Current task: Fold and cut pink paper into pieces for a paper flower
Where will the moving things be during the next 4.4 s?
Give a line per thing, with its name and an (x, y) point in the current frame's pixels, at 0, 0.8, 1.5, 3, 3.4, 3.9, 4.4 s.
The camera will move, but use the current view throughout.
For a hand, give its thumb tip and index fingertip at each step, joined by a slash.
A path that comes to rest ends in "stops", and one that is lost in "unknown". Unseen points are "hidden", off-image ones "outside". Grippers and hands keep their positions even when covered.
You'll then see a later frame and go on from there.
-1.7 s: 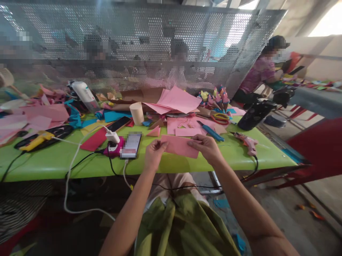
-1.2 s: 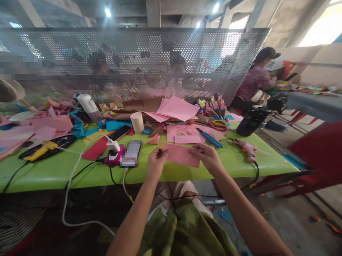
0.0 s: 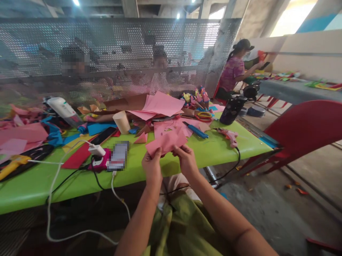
creased square of pink paper: (166, 142) (165, 150) (163, 153) (167, 152) (166, 154) (166, 154) (169, 154)
left hand: (162, 147)/(159, 148) (160, 149)/(161, 147) (160, 148)/(160, 154) (158, 156)/(163, 157) (162, 156)/(162, 159) (157, 164)/(158, 161) (166, 179)/(166, 159)
right hand: (173, 146)/(175, 150) (171, 143)/(167, 142) (170, 145)/(168, 146) (169, 147)/(165, 143) (167, 150)/(163, 149) (185, 158)/(176, 155) (186, 155)/(176, 156)

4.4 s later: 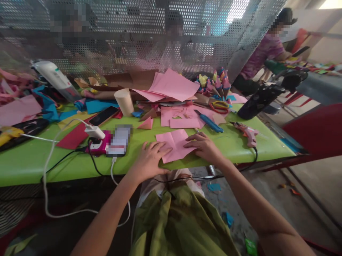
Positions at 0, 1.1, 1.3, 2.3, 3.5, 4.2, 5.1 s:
left hand: (169, 171)/(171, 149) (160, 146)/(161, 142) (160, 145)/(161, 141) (159, 144)/(161, 141) (166, 153)/(174, 146) (172, 164)/(174, 148) (157, 163)/(164, 149)
right hand: (194, 148)/(183, 148) (186, 140)/(181, 142) (187, 141)/(181, 142) (186, 140)/(181, 141) (185, 144)/(181, 142) (185, 159)/(178, 148) (196, 155)/(189, 148)

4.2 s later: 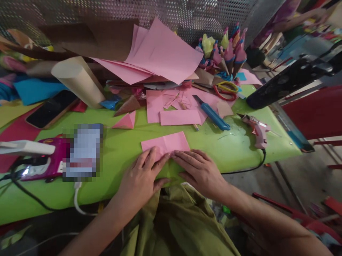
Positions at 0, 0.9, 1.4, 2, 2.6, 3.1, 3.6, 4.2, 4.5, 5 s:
creased square of pink paper: (166, 145) (165, 147) (169, 148) (167, 116) (168, 126) (169, 117) (165, 115) (164, 119) (167, 137) (169, 119)
left hand: (164, 176)/(166, 155) (144, 180)/(153, 162) (160, 157)/(156, 135) (161, 124)/(161, 127) (149, 113)/(145, 127) (141, 112)/(147, 116) (123, 105)/(136, 106) (154, 118)/(152, 116) (160, 124)/(160, 124) (157, 124)/(154, 118)
right hand: (180, 172)/(171, 158) (194, 164)/(186, 155) (184, 146)/(181, 132) (180, 100)/(181, 86) (182, 109)/(184, 114) (193, 105)/(192, 109) (181, 113)/(185, 102) (177, 121)/(179, 104) (178, 118)/(181, 114) (186, 110)/(187, 107)

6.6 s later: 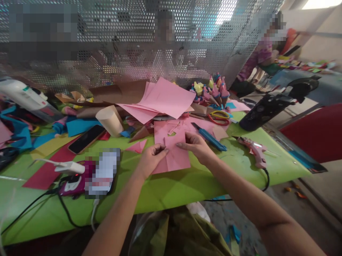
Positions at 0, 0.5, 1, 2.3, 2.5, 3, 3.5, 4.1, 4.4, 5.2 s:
creased square of pink paper: (172, 156) (175, 155) (179, 155) (176, 154) (173, 153) (174, 138) (172, 137) (178, 141) (180, 143) (181, 147)
left hand: (171, 150)/(169, 152) (175, 152)/(174, 155) (178, 153)/(174, 158) (173, 150)/(173, 154) (170, 147)/(169, 152) (164, 145)/(163, 149) (162, 144)/(161, 148) (166, 145)/(167, 146) (165, 145)/(168, 145) (167, 146)/(170, 142)
right hand: (175, 145)/(176, 141) (177, 140)/(180, 143) (184, 131)/(185, 138) (176, 142)/(180, 145) (180, 137)/(183, 141) (186, 131)/(188, 129) (183, 134)/(187, 132) (175, 146)/(173, 145) (176, 144)/(174, 144) (174, 145)/(175, 143)

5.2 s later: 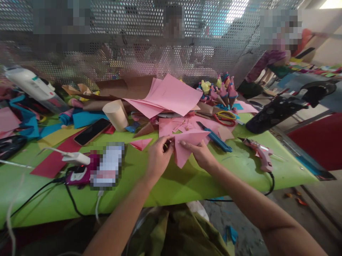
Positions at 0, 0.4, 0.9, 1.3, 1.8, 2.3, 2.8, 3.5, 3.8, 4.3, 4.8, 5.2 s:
creased square of pink paper: (186, 144) (187, 144) (191, 141) (191, 140) (185, 143) (184, 145) (185, 142) (188, 139) stops
left hand: (172, 143)/(175, 139) (171, 144)/(174, 138) (176, 146)/(179, 134) (175, 145)/(178, 136) (174, 143)/(176, 143) (172, 145)/(174, 148) (172, 142)/(172, 145) (172, 144)/(176, 138) (175, 145)/(180, 139) (175, 146)/(179, 139) (180, 149)/(180, 139) (178, 147)/(179, 138)
right hand: (180, 142)/(180, 140) (176, 149)/(178, 144) (178, 144)/(179, 142) (179, 142)/(181, 139) (180, 145)/(180, 141) (177, 149)/(175, 146) (175, 148)/(178, 152) (176, 146)/(179, 148) (177, 144)/(178, 148) (177, 144)/(179, 148) (177, 144)/(178, 147) (178, 144)/(180, 143)

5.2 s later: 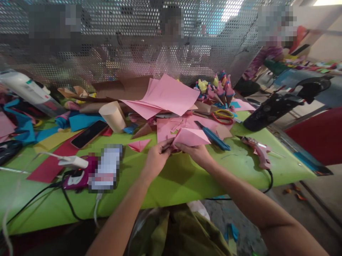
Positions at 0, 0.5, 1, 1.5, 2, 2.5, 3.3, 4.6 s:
creased square of pink paper: (189, 138) (182, 139) (180, 142) (181, 132) (189, 134) (182, 137) (178, 141) (180, 144)
left hand: (177, 147)/(177, 138) (164, 148)/(170, 136) (170, 150)/(178, 140) (171, 145)/(167, 133) (178, 146)/(174, 140) (173, 139)/(173, 143) (174, 141)/(168, 143) (171, 145)/(171, 147)
right hand: (176, 144)/(178, 143) (193, 130)/(194, 120) (181, 140)/(182, 139) (199, 125)/(191, 119) (182, 138)/(182, 133) (178, 142)/(177, 135) (176, 147)/(177, 140) (188, 136)/(183, 128)

